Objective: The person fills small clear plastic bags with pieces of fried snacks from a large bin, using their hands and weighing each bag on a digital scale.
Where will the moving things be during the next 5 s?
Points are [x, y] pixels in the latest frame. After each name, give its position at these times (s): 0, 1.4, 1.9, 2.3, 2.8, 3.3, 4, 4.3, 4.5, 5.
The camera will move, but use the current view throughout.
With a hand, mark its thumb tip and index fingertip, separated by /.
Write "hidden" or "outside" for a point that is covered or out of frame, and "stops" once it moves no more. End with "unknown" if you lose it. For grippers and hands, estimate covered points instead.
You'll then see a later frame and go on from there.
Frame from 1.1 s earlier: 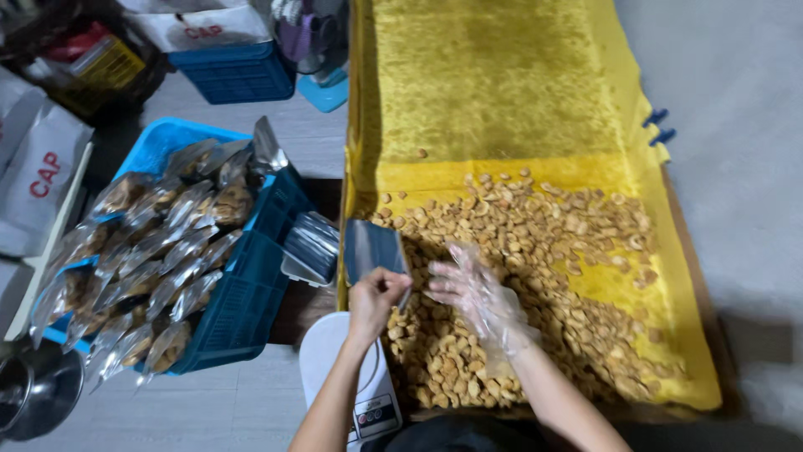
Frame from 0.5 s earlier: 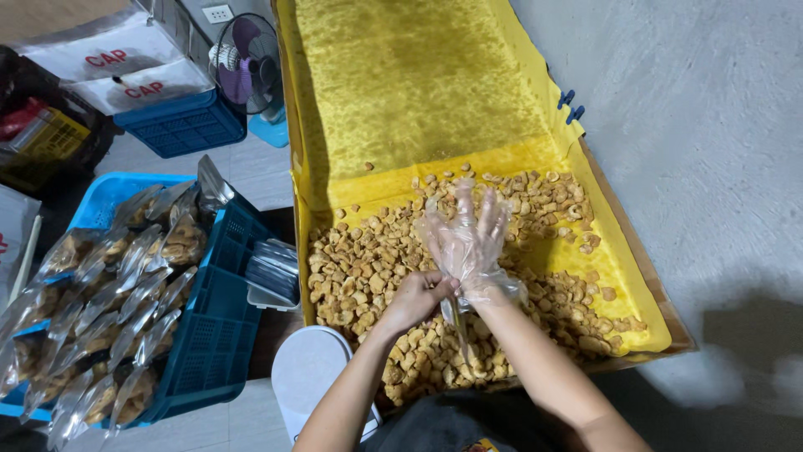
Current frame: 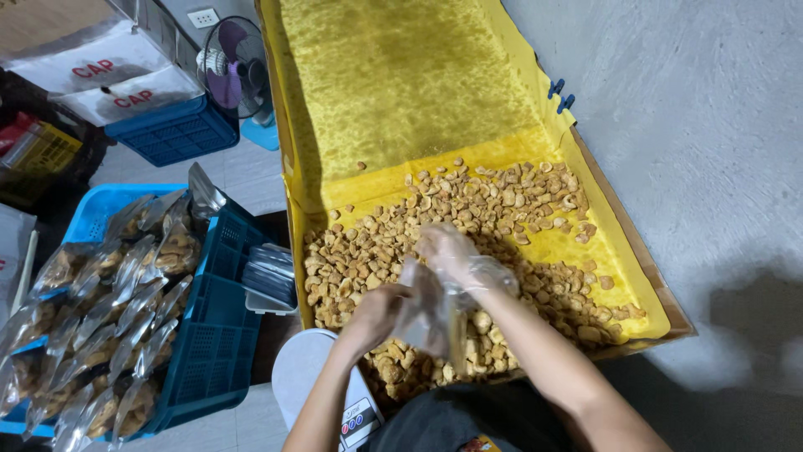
clear plastic pouch with silver back: [430, 314] [389, 254] [395, 256] [407, 268] [425, 274] [430, 266] [413, 288] [427, 270] [451, 265] [431, 259]
left hand: [405, 303]/[412, 293] [424, 288]/[433, 268] [397, 303]/[377, 259] [346, 278]/[327, 250] [372, 265]/[372, 269] [365, 257]/[358, 240] [369, 260]/[373, 271] [362, 262]/[363, 259] [373, 259]/[378, 267] [424, 282]/[425, 268]
right hand: [424, 252]/[422, 240] [440, 274]/[433, 272] [412, 260]/[412, 262] [455, 279]/[443, 250] [471, 284]/[464, 280] [472, 278]/[460, 269] [448, 323]/[432, 303] [489, 294]/[463, 271] [560, 279]/[516, 262] [434, 265]/[422, 247]

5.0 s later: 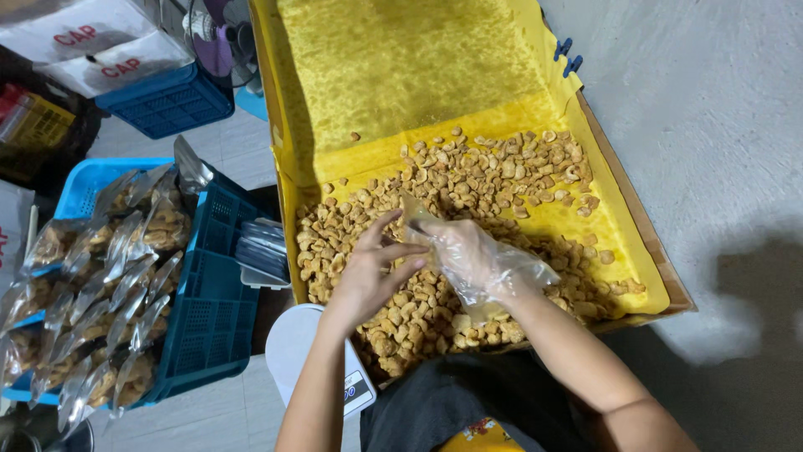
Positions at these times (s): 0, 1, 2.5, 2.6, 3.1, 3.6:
clear plastic pouch with silver back: [423, 232] [323, 260] [438, 226] [432, 222] [382, 255] [373, 254]
handful of golden fried snacks: hidden hidden [446, 221] [430, 223] [378, 255] [370, 254]
left hand: [414, 256]/[415, 241] [302, 289]/[299, 240] [444, 234]/[428, 197] [431, 236]/[423, 198] [373, 268]/[374, 233] [360, 268]/[363, 231]
right hand: [425, 239]/[413, 220] [421, 256]/[423, 221] [445, 175]/[448, 161] [461, 170]/[460, 155] [444, 246]/[465, 218] [445, 271]/[445, 244]

